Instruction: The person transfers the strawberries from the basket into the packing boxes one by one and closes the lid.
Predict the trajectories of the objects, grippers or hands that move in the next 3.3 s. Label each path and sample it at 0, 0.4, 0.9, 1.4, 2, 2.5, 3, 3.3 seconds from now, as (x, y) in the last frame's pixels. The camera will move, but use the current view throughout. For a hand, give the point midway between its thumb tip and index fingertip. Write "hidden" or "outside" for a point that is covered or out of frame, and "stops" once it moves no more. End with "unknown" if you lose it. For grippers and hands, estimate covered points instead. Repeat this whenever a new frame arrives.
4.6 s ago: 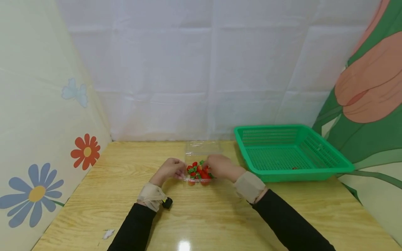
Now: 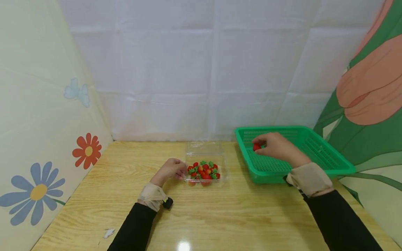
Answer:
red strawberry: (257, 147) (231, 151) (218, 163) (215, 168) hidden hidden (219, 169) (219, 169)
right hand: (262, 148) (237, 153) (225, 166) (228, 171) (228, 171) (228, 172) (241, 156) (264, 152)

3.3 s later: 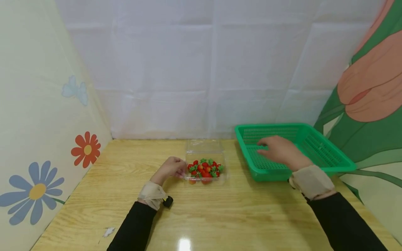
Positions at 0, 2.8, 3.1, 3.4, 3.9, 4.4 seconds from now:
red strawberry: hidden hidden hidden (287, 162) (272, 149) (248, 147)

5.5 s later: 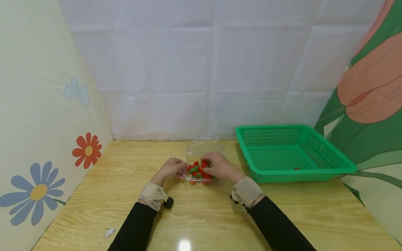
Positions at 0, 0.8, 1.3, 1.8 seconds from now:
red strawberry: (205, 164) (200, 169) stops
right hand: (210, 165) (205, 172) stops

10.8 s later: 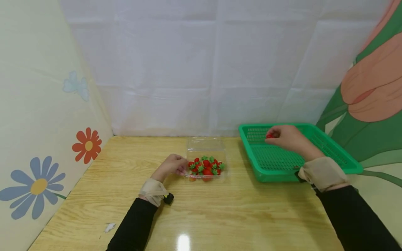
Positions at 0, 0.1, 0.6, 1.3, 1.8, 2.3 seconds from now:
red strawberry: (270, 136) (263, 137) (230, 148) (212, 163) (208, 163) (208, 162)
right hand: (274, 140) (266, 141) (236, 152) (217, 165) (216, 167) (216, 163)

